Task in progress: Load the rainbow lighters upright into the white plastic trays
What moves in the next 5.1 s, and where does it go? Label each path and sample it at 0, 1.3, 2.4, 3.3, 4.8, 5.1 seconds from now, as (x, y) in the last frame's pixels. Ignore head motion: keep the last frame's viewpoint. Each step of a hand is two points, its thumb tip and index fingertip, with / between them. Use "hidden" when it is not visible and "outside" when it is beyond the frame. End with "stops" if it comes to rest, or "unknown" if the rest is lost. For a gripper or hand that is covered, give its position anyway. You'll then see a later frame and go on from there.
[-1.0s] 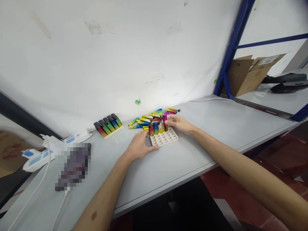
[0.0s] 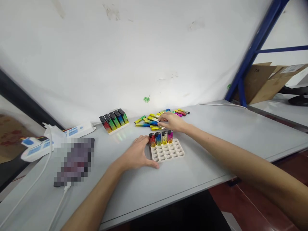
white plastic tray: (167, 151) (165, 144) stops
blue and yellow lighter: hidden (180, 120) (182, 121) (172, 127) stops
left hand: (161, 167)/(153, 147) (159, 154)/(151, 135) stops
right hand: (159, 124)/(159, 122) (180, 111)/(179, 125) (180, 115)/(184, 125) (174, 130)/(173, 128) (180, 114)/(183, 114) (175, 122)/(174, 119)

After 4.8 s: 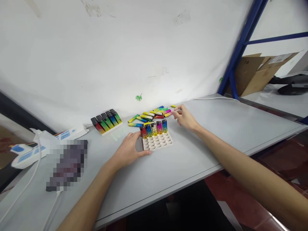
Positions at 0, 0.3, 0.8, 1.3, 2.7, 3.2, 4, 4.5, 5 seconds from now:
white plastic tray: (157, 142) (158, 142) (158, 142) (158, 142) (159, 143) (161, 143) (158, 146) (164, 143) (165, 146)
red and gold lighter: (169, 114) (170, 117) (172, 113) (174, 117) (177, 111) (154, 129) (149, 135) stops
left hand: (152, 151)/(146, 135) (151, 152)/(145, 135) (152, 152)/(144, 133) (152, 151)/(145, 134) (153, 153)/(147, 134) (158, 153)/(151, 136) (158, 153)/(151, 139) (158, 153)/(150, 137) (160, 160)/(149, 142)
right hand: (172, 111)/(175, 111) (167, 119)/(166, 116) (171, 108)/(169, 117) (172, 111)/(177, 121) (177, 103)/(178, 109) (156, 129)/(158, 122) (153, 135)/(149, 128) (172, 110)/(170, 109) (161, 115)/(164, 113)

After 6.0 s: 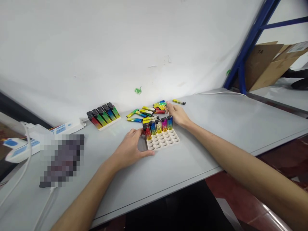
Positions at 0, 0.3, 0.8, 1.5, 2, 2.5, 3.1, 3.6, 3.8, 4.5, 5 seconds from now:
silver and gold lighter: (168, 107) (170, 107) (168, 109) (169, 109) (170, 108) (170, 100) (152, 130) (142, 133) stops
left hand: (156, 151)/(147, 134) (156, 151)/(147, 134) (156, 151)/(147, 134) (156, 151)/(148, 134) (156, 151)/(147, 134) (154, 149)/(146, 136) (154, 149)/(147, 134) (153, 149)/(148, 134) (154, 149)/(146, 134) (154, 161)/(151, 141) (151, 155)/(145, 140)
right hand: (167, 101)/(167, 114) (169, 99)/(173, 114) (167, 101)/(173, 114) (168, 101)/(173, 114) (169, 101)/(172, 114) (170, 95)/(173, 99) (149, 130)/(150, 124) (159, 112)/(160, 114) (170, 103)/(170, 108) unknown

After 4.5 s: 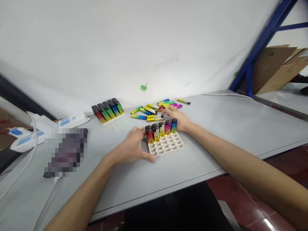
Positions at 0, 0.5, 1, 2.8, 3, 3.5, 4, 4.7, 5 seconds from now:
white plastic tray: (166, 144) (164, 141) (159, 133) (161, 141) (162, 141) (160, 141) (159, 142) (156, 144) (152, 142)
silver and gold lighter: hidden (171, 116) (177, 106) (172, 108) (169, 112) (156, 130) (153, 128) stops
silver and gold lighter: hidden hidden hidden (151, 118) (151, 118) (151, 118) (151, 118) (164, 115) (170, 107)
left hand: (158, 158)/(155, 138) (156, 153)/(150, 137) (153, 144)/(144, 131) (154, 137)/(146, 135) (154, 136)/(147, 134) (152, 137)/(145, 133) (157, 138)/(151, 125) (153, 138)/(149, 129) (149, 135)/(145, 127)

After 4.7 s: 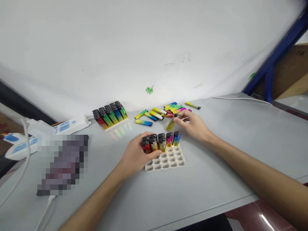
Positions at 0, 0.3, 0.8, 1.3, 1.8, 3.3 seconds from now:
white plastic tray: (165, 158) (160, 155) (155, 149) (161, 151) stops
silver and gold lighter: (172, 123) (181, 115) (180, 113) (184, 120) (183, 120) (166, 137)
left hand: (160, 151)/(156, 139) (156, 147)/(151, 136) (151, 141)/(146, 135) (156, 144)/(152, 135) (156, 141)/(148, 129) (153, 152)/(144, 146)
right hand: (173, 119)/(176, 121) (177, 114)/(180, 118) (180, 112)/(179, 121) (181, 113)/(186, 126) (181, 112)/(184, 126) (166, 138)/(164, 132)

